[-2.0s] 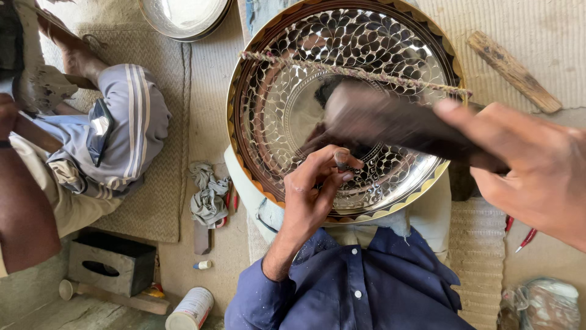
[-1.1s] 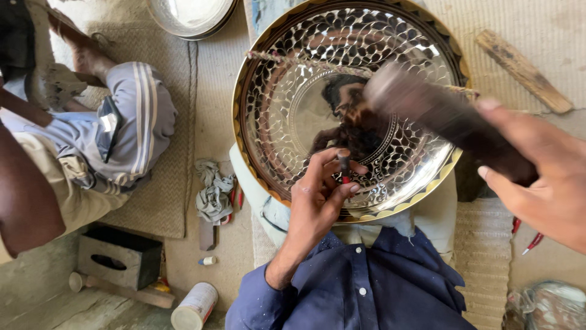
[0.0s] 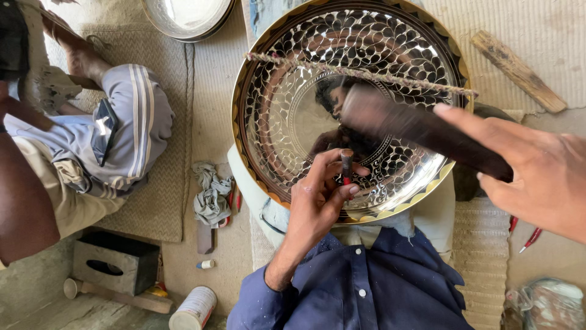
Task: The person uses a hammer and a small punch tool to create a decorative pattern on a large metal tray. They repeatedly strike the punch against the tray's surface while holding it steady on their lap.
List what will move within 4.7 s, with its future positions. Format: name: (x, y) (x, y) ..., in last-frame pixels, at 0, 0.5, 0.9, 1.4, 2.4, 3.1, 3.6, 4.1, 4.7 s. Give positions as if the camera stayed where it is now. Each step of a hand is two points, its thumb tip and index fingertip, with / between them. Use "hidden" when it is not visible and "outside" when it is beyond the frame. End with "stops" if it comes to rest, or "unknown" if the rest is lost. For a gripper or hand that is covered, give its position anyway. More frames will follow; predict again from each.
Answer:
dark wooden mallet stick: (427, 132) (425, 133) (424, 140) (486, 80) (487, 157) (427, 125) (414, 141) (425, 119) (427, 120)
right hand: (490, 170)/(449, 110) (490, 167)/(444, 112) (493, 169)/(440, 122) (484, 155)/(514, 64) (445, 194)/(482, 162) (490, 154)/(426, 157) (479, 161)/(433, 117) (481, 164)/(439, 114) (481, 159)/(447, 105)

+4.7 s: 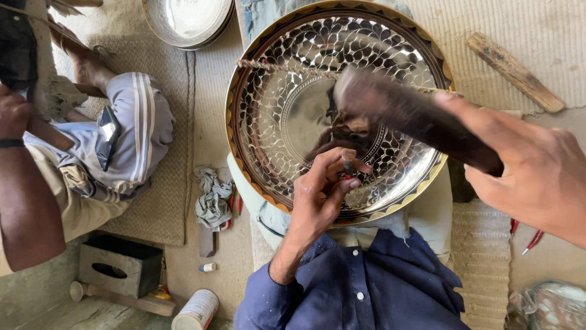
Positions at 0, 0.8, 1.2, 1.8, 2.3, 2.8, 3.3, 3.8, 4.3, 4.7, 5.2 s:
dark wooden mallet stick: (419, 121) (413, 147) (424, 126) (446, 89) (403, 143) (406, 129) (413, 127) (410, 138) (424, 129) (504, 89) (434, 122)
left hand: (352, 179)/(350, 152) (351, 177)/(347, 153) (354, 174)/(345, 149) (348, 176)/(339, 152) (348, 172)/(339, 158) (352, 175)/(344, 149) (351, 173)/(350, 149) (350, 174)/(353, 152) (359, 181)/(346, 153) (362, 180)/(358, 151) (362, 178)/(351, 148)
right hand: (475, 158)/(438, 105) (497, 159)/(437, 115) (489, 148)/(451, 101) (468, 149)/(458, 90) (474, 150)/(418, 114) (471, 150)/(429, 102) (475, 148)/(417, 117) (479, 155)/(428, 104) (490, 147)/(449, 103) (485, 150)/(502, 88) (481, 154)/(458, 101)

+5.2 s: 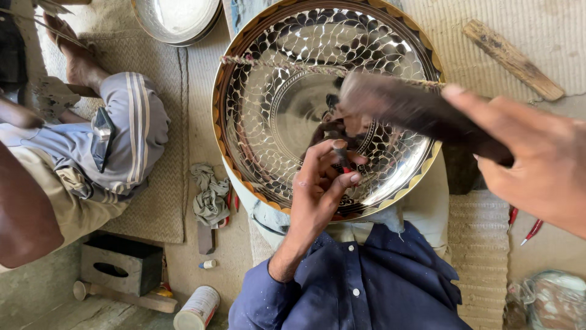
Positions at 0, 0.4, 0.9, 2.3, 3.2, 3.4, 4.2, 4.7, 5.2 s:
dark wooden mallet stick: (426, 116) (420, 106) (407, 135) (413, 137) (513, 178) (538, 183) (545, 189) (566, 195) (519, 166)
metal punch with red band: (342, 160) (347, 160) (348, 164) (352, 165) (341, 135) (326, 263) (289, 316) (396, 136) (395, 149)
left hand: (354, 173)/(342, 144) (354, 173)/(345, 145) (353, 170)/(344, 146) (356, 173)/(352, 148) (355, 153)/(345, 116) (328, 268)/(320, 261) (298, 309)/(292, 298) (388, 158)/(400, 118) (388, 166)/(404, 133)
right hand: (474, 147)/(449, 93) (475, 152)/(422, 104) (479, 160)/(430, 104) (481, 158)/(432, 101) (444, 216)/(478, 185) (452, 219)/(491, 185) (453, 224)/(494, 193) (478, 226)/(532, 205) (500, 206)/(567, 169)

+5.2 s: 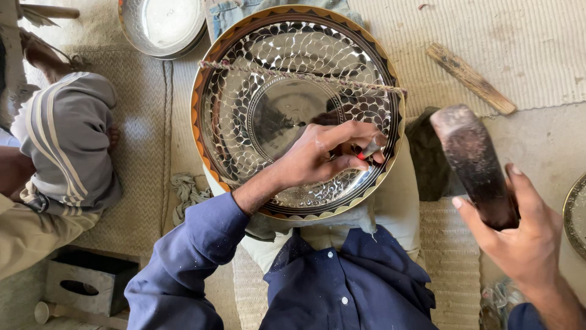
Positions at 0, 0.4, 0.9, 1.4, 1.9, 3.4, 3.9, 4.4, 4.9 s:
dark wooden mallet stick: (476, 167) (551, 198) (482, 149) (467, 153) (520, 129) (522, 129) (559, 168) (527, 113) (492, 119)
metal punch with red band: (369, 149) (371, 153) (378, 154) (378, 155) (381, 156) (382, 150) (381, 146) (381, 140) (383, 141)
left hand: (363, 166)/(377, 134) (363, 166)/(383, 134) (368, 169)/(388, 131) (366, 166)/(391, 136) (363, 164)/(390, 139) (370, 168)/(388, 128) (372, 162)/(389, 121) (374, 159)/(387, 118) (378, 159)/(388, 123)
right hand: (463, 204)/(514, 167) (505, 192)/(513, 197) (488, 191)/(487, 151) (506, 185)/(514, 134) (513, 179)/(523, 134) (515, 175)/(530, 158) (511, 168)/(527, 172) (503, 168)/(519, 156) (504, 167)/(516, 114)

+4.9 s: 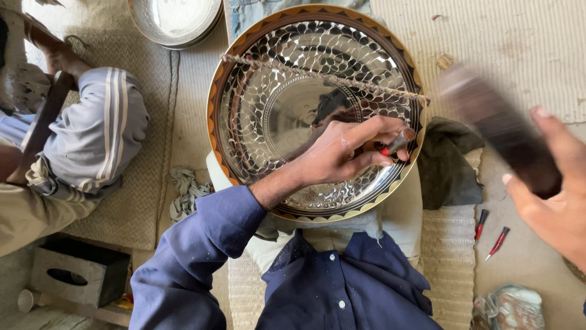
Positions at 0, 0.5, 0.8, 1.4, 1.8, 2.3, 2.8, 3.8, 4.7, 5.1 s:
dark wooden mallet stick: (502, 130) (531, 116) (480, 144) (484, 146) (477, 151) (490, 171) (483, 220) (538, 204) (542, 145) (536, 143)
metal punch with red band: (396, 145) (397, 143) (396, 145) (398, 145) (393, 149) (317, 274) (343, 228) (390, 147) (396, 151) (397, 152)
left hand: (389, 162)/(403, 126) (387, 159)/(402, 123) (384, 156)/(403, 125) (383, 157)/(403, 125) (383, 158)/(401, 128) (318, 194)/(322, 187) (270, 169)/(270, 155) (378, 163)/(402, 127) (376, 167)/(408, 135) (379, 168)/(409, 137)
right hand: (511, 177)/(526, 126) (522, 177)/(525, 120) (522, 177)/(537, 122) (521, 174)/(534, 125) (514, 177)/(529, 171) (453, 187)/(477, 170) (414, 209)/(479, 191) (463, 229)/(509, 204) (479, 198)/(511, 156) (488, 196)/(516, 146)

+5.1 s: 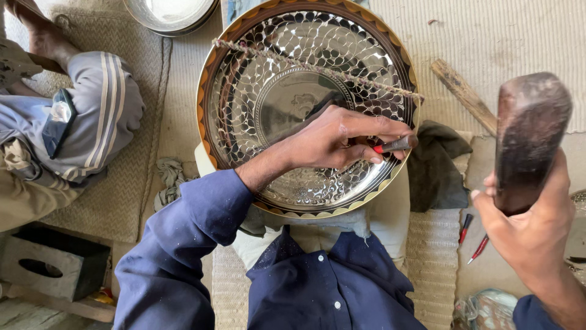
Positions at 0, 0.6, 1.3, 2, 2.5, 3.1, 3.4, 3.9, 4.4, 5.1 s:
dark wooden mallet stick: (527, 144) (530, 143) (486, 153) (554, 189) (509, 166) (527, 265) (465, 207) (537, 235) (471, 180) (482, 184)
metal punch with red band: (396, 146) (395, 148) (396, 146) (397, 141) (393, 146) (390, 178) (389, 179) (392, 168) (392, 168) (391, 174)
left hand: (376, 162)/(409, 130) (374, 162)/(408, 130) (381, 163)/(410, 130) (381, 159)/(411, 121) (383, 169)/(411, 131) (372, 184)/(410, 166) (368, 184)/(409, 169) (371, 179)/(407, 157) (374, 180)/(405, 155) (374, 182)/(406, 161)
right hand: (479, 194)/(510, 145) (489, 191)/(530, 148) (505, 189)/(531, 162) (514, 186)/(535, 175) (459, 195)/(508, 163) (497, 247)/outside (463, 231)/(497, 223) (490, 222)/(564, 207) (480, 220)/(501, 177) (484, 214)/(517, 167)

